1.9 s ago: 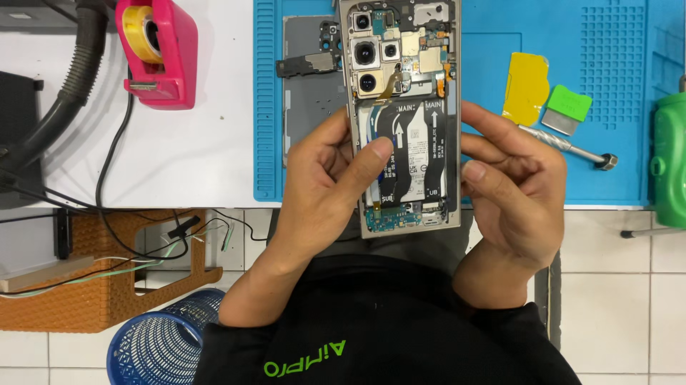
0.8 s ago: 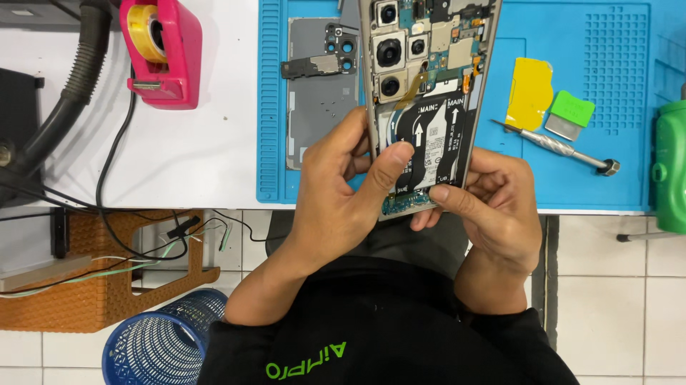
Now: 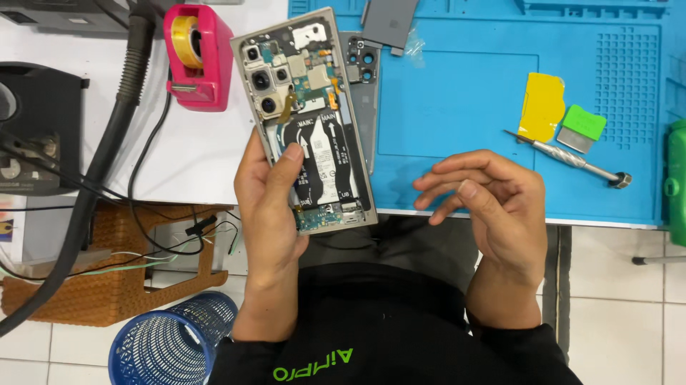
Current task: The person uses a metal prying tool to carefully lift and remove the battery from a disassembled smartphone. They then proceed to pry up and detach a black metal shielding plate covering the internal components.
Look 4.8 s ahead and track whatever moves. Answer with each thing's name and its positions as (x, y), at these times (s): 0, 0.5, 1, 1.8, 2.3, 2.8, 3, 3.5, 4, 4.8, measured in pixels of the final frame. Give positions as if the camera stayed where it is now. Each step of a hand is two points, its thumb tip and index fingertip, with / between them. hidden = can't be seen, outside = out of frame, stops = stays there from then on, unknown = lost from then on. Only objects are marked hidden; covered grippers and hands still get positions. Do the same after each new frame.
opened smartphone: (305, 121) (370, 142) (318, 139) (270, 103) (267, 102) (298, 99) (396, 90) (464, 94) stops
black and silver speaker module: hidden hidden hidden (309, 72) (314, 67) (451, 112) (524, 124) (495, 168) (471, 173) (468, 173)
left hand: (295, 146)/(291, 110) (360, 166)/(361, 126) (312, 158)/(310, 126) (259, 125)/(256, 89) (256, 126)/(247, 88) (305, 133)/(280, 85) (404, 130)/(390, 90) (461, 131)/(447, 88) (461, 132)/(450, 93) (461, 162)/(449, 90)
right hand: (460, 184)/(436, 170) (541, 149)/(539, 129) (468, 66)/(468, 38) (357, 79)/(363, 70) (361, 80)/(357, 68) (502, 131)/(477, 130) (513, 136)/(535, 139) (492, 179)/(495, 168) (468, 185)/(464, 182) (472, 182)/(468, 177)

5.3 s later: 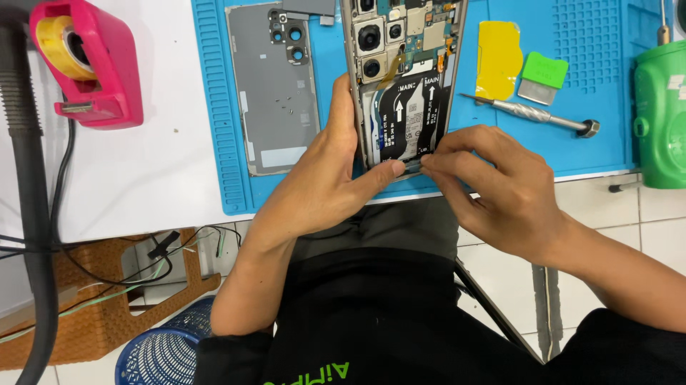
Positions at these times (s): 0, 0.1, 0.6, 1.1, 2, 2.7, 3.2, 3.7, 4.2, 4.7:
opened smartphone: (403, 75) (402, 75) (402, 76) (396, 73) (391, 68) (419, 41) (415, 41) (386, 85) (425, 80) (410, 87)
black and silver speaker module: (408, 167) (408, 166) (408, 167) (410, 165) (425, 180) (433, 166) (428, 157) (392, 172) (423, 160) (410, 162)
silver precision screwdriver: (533, 113) (533, 113) (533, 113) (533, 113) (533, 113) (533, 113) (533, 113) (526, 110) (529, 115) (496, 133)
left hand: (407, 154)/(381, 62) (407, 153)/(380, 65) (405, 159)/(362, 64) (402, 166)/(341, 62) (416, 191)/(348, 68) (407, 183)/(410, 146) (399, 165)/(401, 124) (378, 167)/(361, 133) (417, 152)/(416, 136) (398, 160)/(366, 153)
right hand: (430, 162)/(428, 160) (429, 162)/(427, 158) (428, 165)/(426, 163) (457, 151)/(473, 134) (449, 174)/(450, 175) (468, 159)/(462, 157) (467, 143)/(451, 162) (516, 121)/(530, 96) (531, 119)/(533, 122) (504, 136)/(495, 136)

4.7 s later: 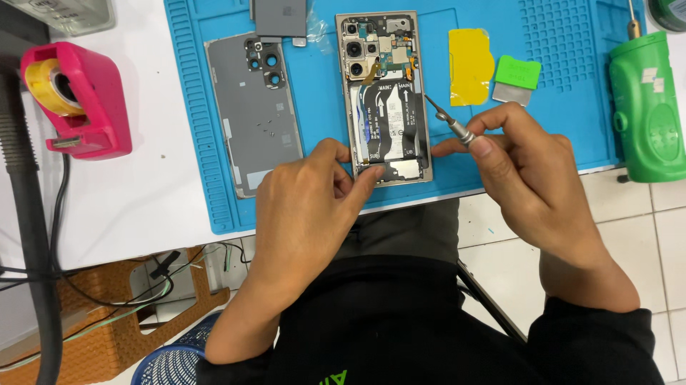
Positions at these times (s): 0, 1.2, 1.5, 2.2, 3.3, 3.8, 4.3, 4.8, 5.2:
silver precision screwdriver: (469, 139) (493, 136) (505, 126) (469, 129) (316, 132) (425, 180) (445, 190) (474, 182) (476, 186)
left hand: (378, 170)/(348, 165) (398, 184)/(407, 174) (387, 189)/(404, 168) (399, 190)/(403, 167) (379, 209)/(387, 186) (345, 191)/(348, 163) (369, 197)/(366, 190) (377, 178)/(379, 169) (375, 175)/(378, 172)
right hand: (477, 141)/(470, 141) (508, 137)/(500, 137) (518, 131)/(516, 125) (475, 133)/(482, 107) (336, 130)/(331, 126) (451, 166)/(420, 176) (462, 180)/(431, 186) (495, 178)/(462, 173) (489, 181)/(454, 180)

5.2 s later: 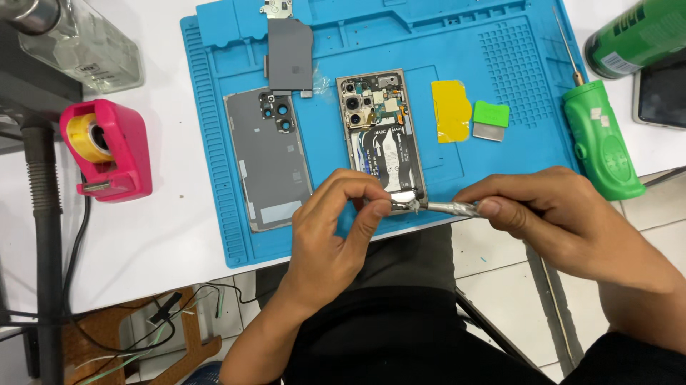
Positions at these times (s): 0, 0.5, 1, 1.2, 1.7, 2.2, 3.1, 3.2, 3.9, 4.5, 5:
silver precision screwdriver: (472, 210) (488, 198) (510, 220) (488, 209) (466, 200) (442, 190) hidden hidden (453, 194) (473, 193) (493, 193)
left hand: (386, 204)/(386, 202) (383, 205)/(375, 167) (404, 228)/(398, 203) (391, 211)/(400, 203) (390, 209)/(398, 198) (404, 220)/(403, 200) (410, 221)/(415, 195) (420, 218)/(416, 192) (405, 219)/(412, 202) (407, 216)/(414, 203) (416, 223)/(410, 199)
right hand: (481, 206)/(451, 207) (487, 213)/(490, 187) (537, 241)/(535, 224) (506, 239)/(494, 210) unknown

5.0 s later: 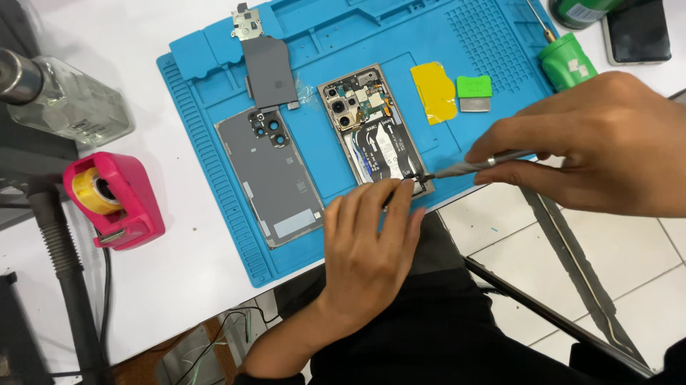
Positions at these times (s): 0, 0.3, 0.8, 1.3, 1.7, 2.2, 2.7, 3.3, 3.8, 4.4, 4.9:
silver precision screwdriver: (488, 163) (516, 177) (511, 184) (506, 182) (497, 179) (487, 178) (468, 182) (450, 188) (458, 187) (471, 189) (461, 189)
left hand: (421, 207)/(410, 185) (440, 197)/(444, 187) (420, 188)/(425, 194) (408, 185)/(410, 187) (402, 180)/(405, 183) (414, 219)/(410, 194) (411, 205)/(415, 186) stops
right hand: (485, 187)/(474, 162) (511, 198)/(497, 175) (514, 214)/(499, 180) (528, 215)/(509, 168) (519, 206)/(499, 176) (524, 185)/(494, 183) (497, 183)/(479, 182) (464, 201)/(509, 193) (481, 213)/(461, 177) (464, 217)/(523, 188) (475, 189)/(498, 183)

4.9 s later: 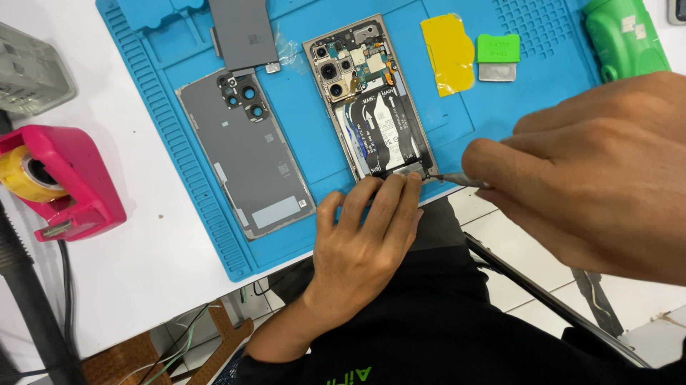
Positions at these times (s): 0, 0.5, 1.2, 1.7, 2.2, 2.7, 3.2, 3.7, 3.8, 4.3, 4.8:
silver precision screwdriver: (469, 181) (485, 175) (476, 179) (456, 178) (451, 180) (460, 177) (527, 223) (535, 206) (527, 203) (520, 202) (499, 207)
left hand: (411, 195)/(414, 176) (410, 194)/(413, 175) (411, 194)/(414, 175) (409, 195)/(414, 176) (412, 200)/(414, 176) (414, 204)/(415, 180) (448, 216)/(445, 205) (428, 196)/(424, 197) (424, 191)/(421, 197) (411, 191)/(413, 185) (394, 189)/(395, 192)
right hand: (487, 182)/(515, 177) (474, 213)/(547, 171) (474, 227)/(509, 173) (481, 190)/(511, 179) (508, 165)/(537, 190) (480, 182)/(536, 183) (572, 229)/(551, 222) (593, 172)/(555, 210) (595, 173)/(554, 213) (558, 210)/(539, 214) (566, 225)/(519, 219)

